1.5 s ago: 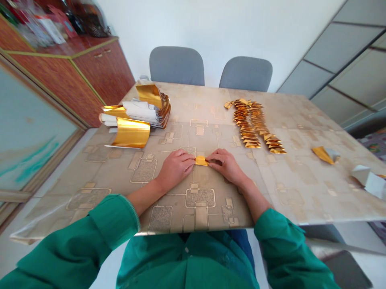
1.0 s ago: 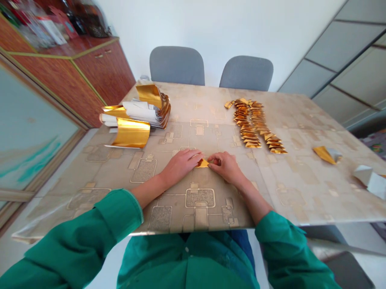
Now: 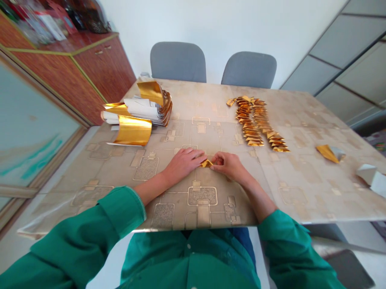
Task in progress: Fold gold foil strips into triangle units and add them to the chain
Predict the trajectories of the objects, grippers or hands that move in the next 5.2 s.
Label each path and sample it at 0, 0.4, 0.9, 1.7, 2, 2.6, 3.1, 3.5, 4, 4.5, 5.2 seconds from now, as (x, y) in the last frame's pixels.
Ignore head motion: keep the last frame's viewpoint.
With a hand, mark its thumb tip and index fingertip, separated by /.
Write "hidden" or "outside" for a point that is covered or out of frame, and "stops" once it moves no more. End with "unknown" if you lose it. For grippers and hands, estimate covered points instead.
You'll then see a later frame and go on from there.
left hand: (200, 163)/(206, 158) (199, 163)/(206, 158) (203, 167)/(205, 163) (197, 155)/(200, 156) (199, 155)/(201, 157) (202, 157)/(203, 161) stops
right hand: (210, 166)/(213, 164) (208, 162)/(211, 165) (210, 164)/(207, 162) (208, 154)/(205, 156) (209, 154)/(206, 157) (209, 155)/(208, 159) (208, 158)/(208, 161) (212, 155)/(208, 159) (211, 158)/(210, 160) stops

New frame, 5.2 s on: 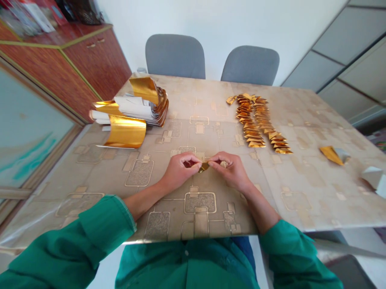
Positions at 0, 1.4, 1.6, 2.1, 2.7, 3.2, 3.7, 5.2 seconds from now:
small folded gold foil piece: (204, 166) (206, 160) (208, 160) (203, 155) (203, 155) (203, 155) (206, 155) (206, 154)
left hand: (200, 164)/(201, 167) (198, 160)/(200, 161) (197, 161)/(200, 161) (198, 161)/(200, 153) (198, 161)/(200, 151) (198, 160)/(201, 153) (203, 159)/(205, 153) (202, 158)/(202, 155)
right hand: (209, 162)/(208, 165) (218, 155)/(216, 158) (216, 156)/(212, 158) (214, 158)/(212, 158) (210, 160)/(209, 158) (210, 162)/(206, 157) (211, 158)/(210, 154) (213, 157)/(211, 150)

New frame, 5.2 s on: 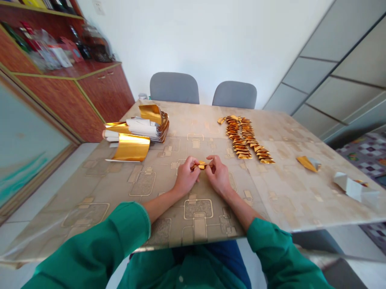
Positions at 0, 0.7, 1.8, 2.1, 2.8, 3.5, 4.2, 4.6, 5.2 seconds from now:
small folded gold foil piece: (202, 165) (202, 166) (204, 168) (204, 168) (213, 166) (204, 170) (244, 161) stops
right hand: (208, 168)/(206, 162) (208, 168)/(206, 167) (210, 170)/(208, 169) (209, 170)/(206, 168) (219, 166)/(217, 164) (210, 172)/(207, 169) (248, 159)/(249, 160) (252, 161)/(252, 161) (253, 160)/(252, 161)

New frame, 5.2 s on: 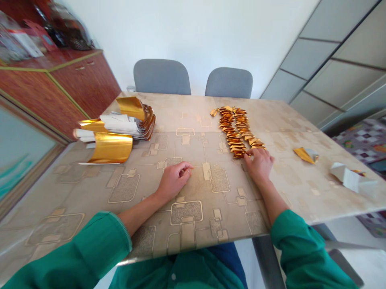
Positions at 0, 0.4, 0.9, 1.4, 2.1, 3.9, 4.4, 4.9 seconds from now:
gold foil sheet with white back: hidden hidden hidden hidden hidden (169, 136) (188, 172) (192, 181)
left hand: (189, 171)/(193, 170) (189, 171)/(193, 171) (189, 171)/(194, 172) (190, 172)/(194, 172) (188, 168)/(194, 168) (160, 148)/(167, 142) (190, 184)/(188, 182) (185, 190)/(186, 184)
right hand: (248, 154)/(247, 155) (248, 155)/(246, 156) (246, 157)/(245, 154) (246, 157)/(245, 154) (241, 158)/(236, 158) (203, 166)/(196, 167) (196, 183)/(192, 177) (198, 176)/(201, 181)

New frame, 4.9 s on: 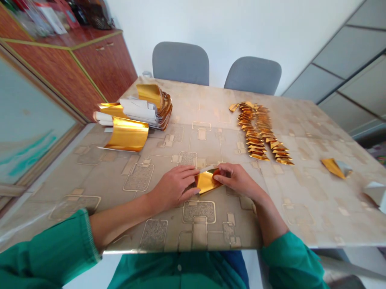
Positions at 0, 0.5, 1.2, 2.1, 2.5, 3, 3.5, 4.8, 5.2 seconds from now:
left hand: (199, 189)/(200, 181) (198, 190)/(201, 179) (207, 217)/(213, 186) (206, 216)/(213, 189) (203, 217)/(212, 190) (189, 214)/(202, 194) (190, 212)/(200, 194) (207, 186)/(201, 188) (201, 187)/(201, 188)
right hand: (214, 176)/(216, 181) (212, 172)/(211, 174) (211, 169)/(216, 174) (212, 169)/(214, 166) (216, 180)/(217, 177) (221, 179)/(218, 176) (222, 186)/(218, 182) (211, 189)/(214, 186) (214, 185)/(215, 188)

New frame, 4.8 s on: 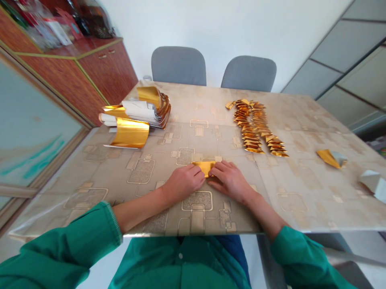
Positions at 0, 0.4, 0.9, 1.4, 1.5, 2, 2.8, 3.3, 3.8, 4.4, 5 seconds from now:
left hand: (205, 177)/(199, 180) (198, 178)/(199, 179) (198, 166)/(201, 165) (197, 163)/(200, 160) (196, 163)/(199, 159) (210, 194)/(207, 170) (210, 194)/(207, 170) (205, 192)/(203, 171) (197, 190)/(197, 173) (194, 188)/(197, 173) (199, 170)/(196, 172)
right hand: (208, 180)/(211, 178) (211, 176)/(212, 180) (212, 165)/(213, 169) (209, 163)/(212, 165) (209, 163)/(212, 164) (209, 160)/(213, 164) (214, 159)/(215, 162) (212, 173)/(208, 169) (212, 172)/(209, 170) (217, 173)/(213, 170) (212, 163)/(211, 162)

